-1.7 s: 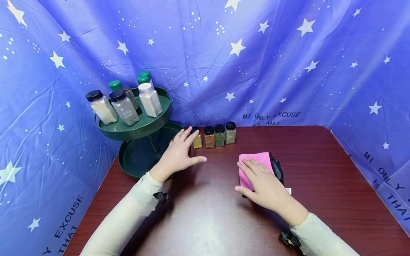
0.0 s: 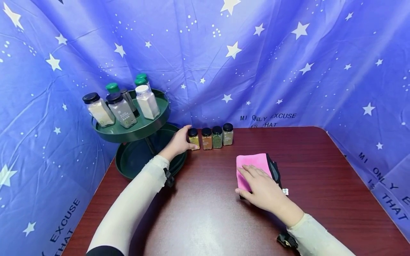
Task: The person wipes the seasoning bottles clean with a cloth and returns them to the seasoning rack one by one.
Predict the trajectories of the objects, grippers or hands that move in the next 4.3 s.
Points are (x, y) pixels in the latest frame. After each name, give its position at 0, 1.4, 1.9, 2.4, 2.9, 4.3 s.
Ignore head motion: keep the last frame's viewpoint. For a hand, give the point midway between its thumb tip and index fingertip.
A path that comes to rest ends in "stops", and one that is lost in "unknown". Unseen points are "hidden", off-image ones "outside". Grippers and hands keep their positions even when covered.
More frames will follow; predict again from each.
yellow spice jar with black lid: (193, 139) (194, 137) (195, 136) (198, 144) (201, 159) (212, 179)
left hand: (199, 136) (200, 135) (201, 134) (204, 144) (209, 158) (219, 179)

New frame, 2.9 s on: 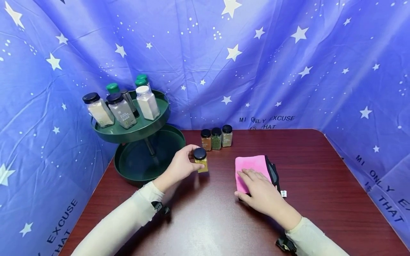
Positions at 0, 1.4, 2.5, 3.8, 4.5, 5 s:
yellow spice jar with black lid: (201, 160) (211, 180) stops
pink cloth with black trim: (256, 172) (256, 172) (256, 173) (243, 172) (223, 171) (214, 168)
left hand: (208, 159) (219, 180) (219, 181) stops
right hand: (243, 183) (245, 181) (249, 183) (253, 166) (233, 164) (222, 169)

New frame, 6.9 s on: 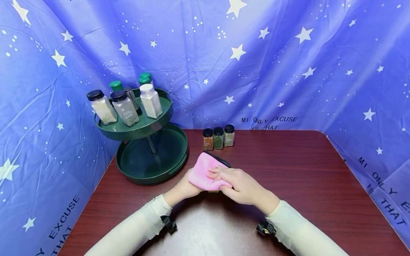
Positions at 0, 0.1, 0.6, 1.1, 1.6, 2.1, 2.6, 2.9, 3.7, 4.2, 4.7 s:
pink cloth with black trim: (209, 172) (210, 173) (212, 168) (208, 170) (219, 172) (221, 174) (224, 178) (227, 176) (228, 173) (227, 179) (231, 173)
right hand: (220, 184) (223, 183) (221, 171) (219, 178) (232, 175) (226, 170) (231, 178) (235, 172) (238, 170) (236, 176) (242, 169)

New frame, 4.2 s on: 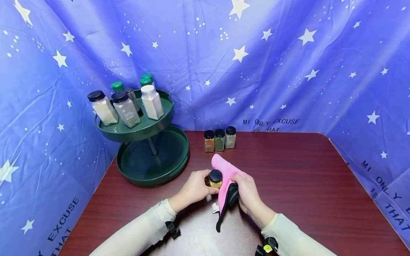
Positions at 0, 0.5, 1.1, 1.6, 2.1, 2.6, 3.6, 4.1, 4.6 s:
pink cloth with black trim: (228, 181) (232, 175) (232, 171) (227, 175) (228, 176) (228, 177) (228, 177) (228, 180) (231, 175)
right hand: (237, 178) (243, 171) (243, 168) (237, 170) (238, 171) (238, 173) (238, 173) (238, 176) (243, 170)

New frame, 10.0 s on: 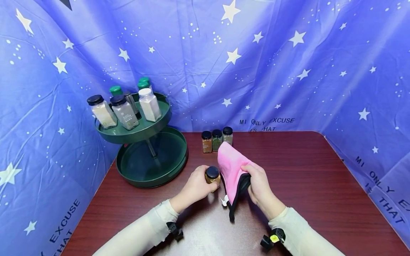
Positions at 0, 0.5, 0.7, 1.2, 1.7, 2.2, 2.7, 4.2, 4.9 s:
yellow spice jar with black lid: (213, 177) (213, 178) (213, 178) (213, 178) (213, 178) (213, 178) (213, 178) (211, 177) (214, 167)
pink cloth with black trim: (234, 172) (233, 170) (230, 170) (225, 178) (225, 179) (228, 171) (227, 175) (234, 169) (231, 169)
left hand: (219, 178) (220, 180) (221, 181) (220, 181) (220, 182) (220, 182) (221, 182) (219, 179) (223, 168)
right hand: (247, 168) (246, 167) (242, 167) (235, 173) (236, 175) (239, 168) (237, 171) (243, 165) (241, 162)

